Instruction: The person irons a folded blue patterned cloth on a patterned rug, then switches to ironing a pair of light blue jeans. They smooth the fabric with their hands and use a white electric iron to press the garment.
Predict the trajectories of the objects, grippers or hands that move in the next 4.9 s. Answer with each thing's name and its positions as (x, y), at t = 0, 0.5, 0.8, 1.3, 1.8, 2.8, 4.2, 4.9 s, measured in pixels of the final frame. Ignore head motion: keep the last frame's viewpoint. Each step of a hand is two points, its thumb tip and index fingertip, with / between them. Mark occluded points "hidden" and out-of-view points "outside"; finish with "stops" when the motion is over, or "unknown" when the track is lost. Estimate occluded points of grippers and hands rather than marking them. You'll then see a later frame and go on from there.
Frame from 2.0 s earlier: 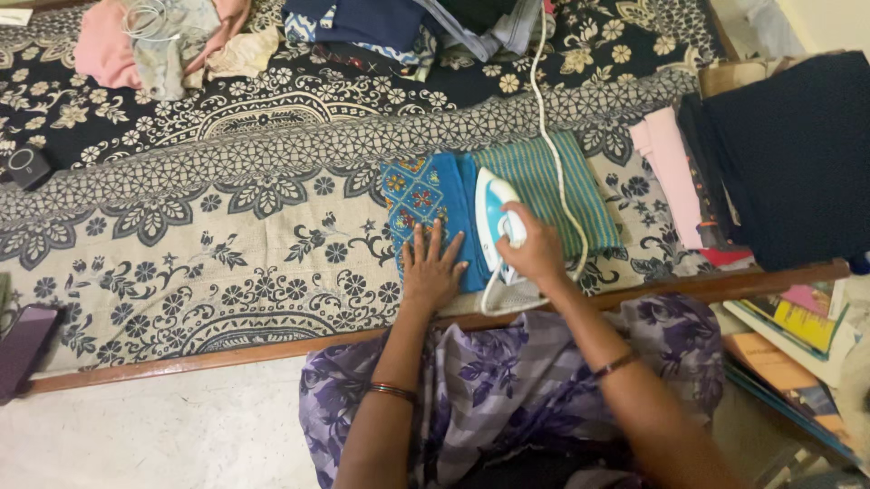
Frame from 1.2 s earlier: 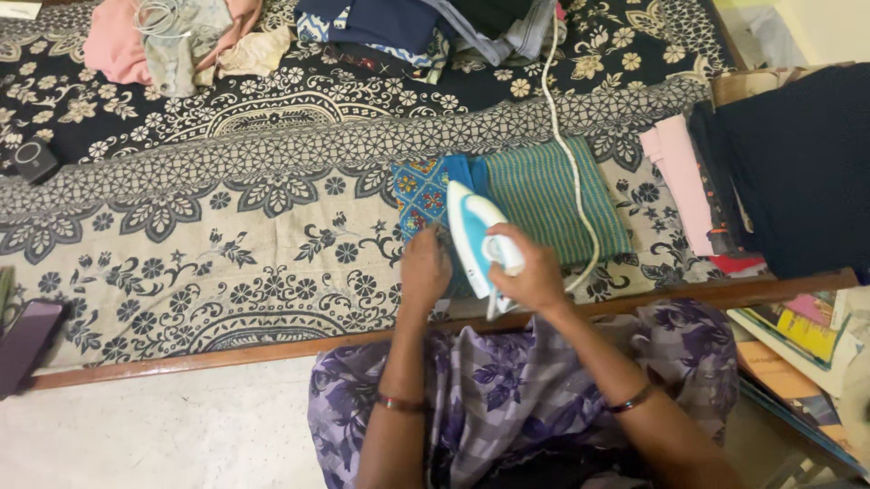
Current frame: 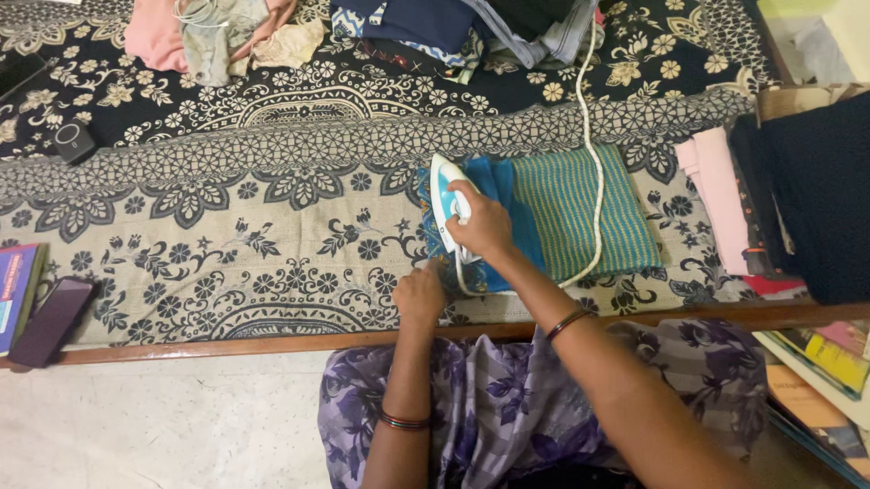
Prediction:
white and teal electric iron: (454, 208) (481, 204) (506, 198) (545, 192) (594, 195) (655, 235) (532, 227) (635, 221)
left hand: (431, 279)/(433, 272) (454, 283)/(436, 273) (453, 285)/(436, 272) (454, 285)/(439, 272) (455, 286)/(438, 274) (471, 278)/(467, 265) (447, 266)/(426, 267) (444, 271)/(419, 267)
right hand: (454, 217)/(451, 189) (480, 212)/(481, 183) (504, 205)/(508, 176) (544, 197)/(550, 169) (593, 202)/(603, 172) (668, 239)/(672, 209) (530, 244)/(532, 217) (633, 234)/(637, 206)

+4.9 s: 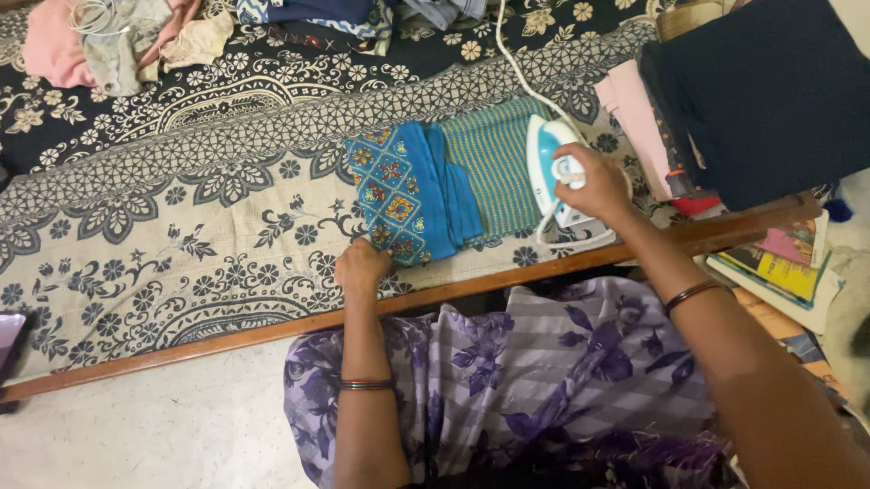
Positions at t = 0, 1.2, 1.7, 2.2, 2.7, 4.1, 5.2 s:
white and teal electric iron: (559, 171) (603, 148) stops
blue patterned and striped cloth: (459, 181) (454, 179) (458, 178) (458, 183) (429, 189) (414, 209) (454, 186)
left hand: (388, 252)/(364, 253) (465, 254)/(432, 213) (466, 251)/(434, 213) (471, 239)/(442, 217) (386, 210)/(405, 208) (385, 239)/(370, 226) (411, 240)/(421, 222)
right hand: (558, 184)/(557, 157) (548, 216)/(562, 218) (568, 203)/(592, 208) (565, 181)/(585, 177) (473, 176)/(479, 165) (373, 196)/(354, 207) (537, 206)/(525, 199)

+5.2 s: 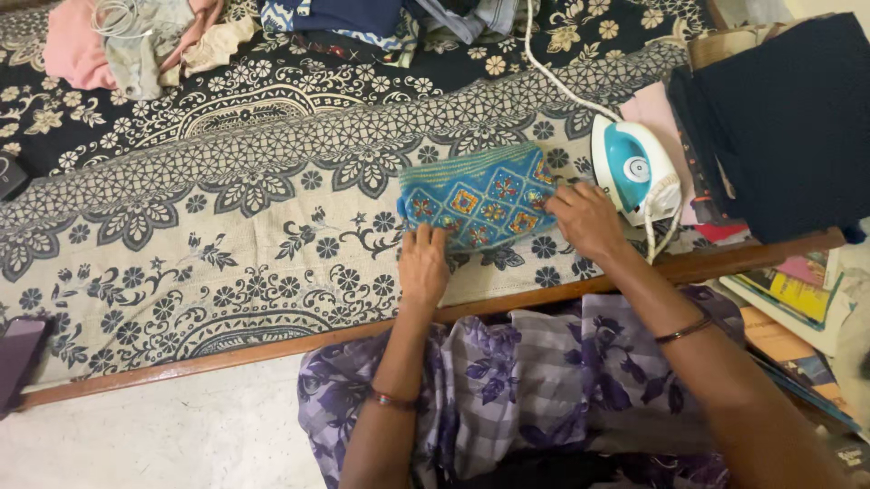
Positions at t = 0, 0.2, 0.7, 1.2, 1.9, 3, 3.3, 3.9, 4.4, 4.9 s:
white and teal electric iron: (635, 168) (635, 168) (622, 164) (556, 168) (525, 192) (508, 204) (497, 197) (462, 225) (441, 231) (422, 232)
left hand: (433, 251)/(444, 233) (449, 271)/(451, 249) (433, 250)/(422, 236) (511, 262)/(500, 217) (514, 288)/(497, 232) (431, 257)/(399, 251) (428, 260)/(414, 261) (423, 258)/(413, 260) (416, 257)/(409, 258) (420, 260)/(402, 248)
right hand: (561, 220)/(550, 213) (569, 226)/(548, 217) (637, 170)/(662, 129) (585, 176)/(588, 130) (548, 209)/(539, 158) (525, 214)/(516, 163) (511, 209)/(504, 158) (481, 238)/(466, 187) (454, 245)/(443, 195) (438, 248)/(424, 198)

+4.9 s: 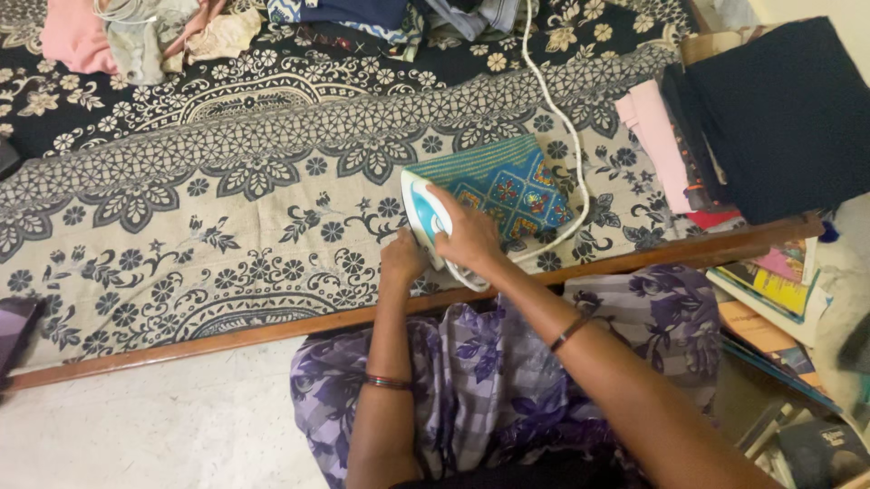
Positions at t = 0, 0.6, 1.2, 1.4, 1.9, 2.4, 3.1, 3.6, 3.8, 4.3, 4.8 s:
white and teal electric iron: (430, 217) (428, 211) (446, 211) (452, 202) (479, 199) (527, 194) (559, 176) (595, 196) stops
blue patterned and striped cloth: (485, 197) (486, 194) (483, 189) (482, 189) (481, 190) (478, 191) (481, 193) (465, 195) (466, 192) (456, 98) (465, 190)
left hand: (422, 249)/(405, 238) (428, 248)/(406, 236) (425, 248)/(418, 235) (425, 245)/(419, 239) (424, 244)/(418, 238) (424, 247)/(419, 239) (440, 244)/(441, 206) (507, 232)/(509, 200) (506, 219)/(512, 197) (418, 147)/(396, 132) (413, 228)/(396, 232)
right hand: (444, 233)/(432, 184) (442, 224)/(434, 175) (459, 227)/(450, 179) (466, 216)/(459, 169) (492, 218)/(487, 171) (542, 208)/(542, 160) (572, 185)/(577, 139) (605, 203)/(608, 155) (604, 197)/(610, 149) (609, 199)/(615, 150) (610, 191)/(616, 146)

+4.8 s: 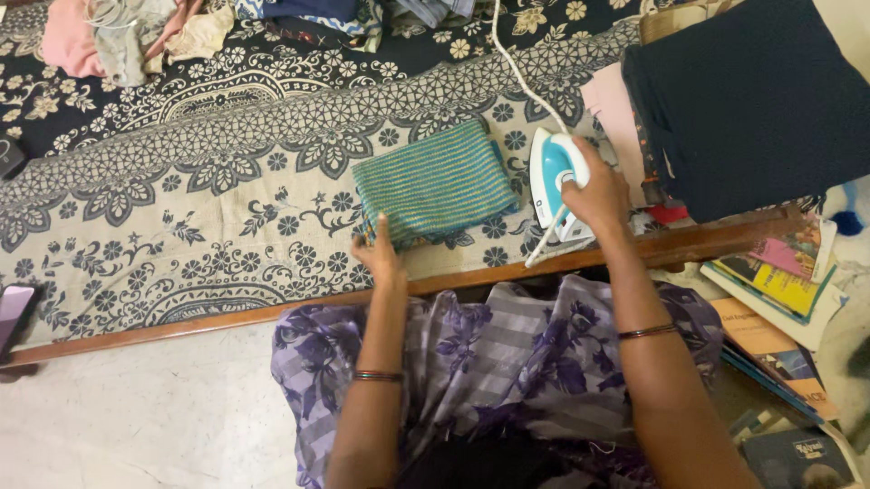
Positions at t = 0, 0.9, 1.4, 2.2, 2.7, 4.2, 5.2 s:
white and teal electric iron: (559, 183) (400, 216) (378, 211) (372, 203) (379, 203) (393, 196) (432, 179)
left hand: (381, 222)/(367, 226) (394, 247)/(366, 238) (388, 252)/(366, 240) (384, 252)/(364, 236) (386, 254)/(377, 239) (385, 213)/(374, 191) (385, 212)/(375, 191)
right hand: (568, 183)/(575, 136) (420, 227)/(404, 184) (395, 222)/(381, 178) (385, 207)/(375, 164) (393, 208)/(381, 167) (406, 204)/(395, 160) (444, 190)/(439, 144)

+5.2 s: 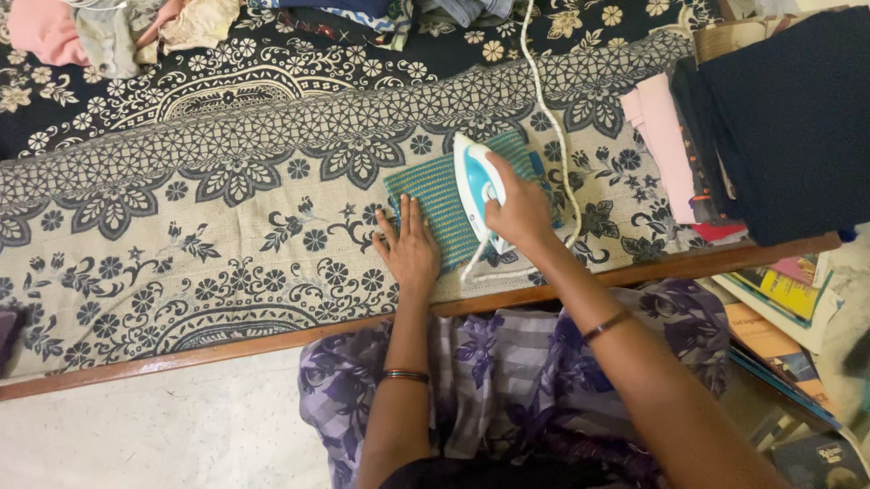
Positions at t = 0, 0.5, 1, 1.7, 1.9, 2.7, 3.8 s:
white and teal electric iron: (483, 189) (504, 187) (548, 186) (589, 216) (597, 220) (596, 223) (595, 201)
blue patterned and striped cloth: (465, 200) (463, 199) (466, 198) (466, 200) (475, 202) (168, 241) (186, 271)
left hand: (424, 221)/(411, 199) (425, 222)/(412, 198) (423, 223)/(412, 198) (429, 228)/(399, 223) (436, 223)/(428, 215) (173, 299)/(145, 289) (459, 229)/(434, 198)
right hand: (495, 201)/(492, 153) (517, 200)/(514, 153) (562, 193)/(566, 145) (602, 215)/(605, 169) (605, 215)/(612, 170) (611, 218)/(615, 173) (577, 170)/(591, 132)

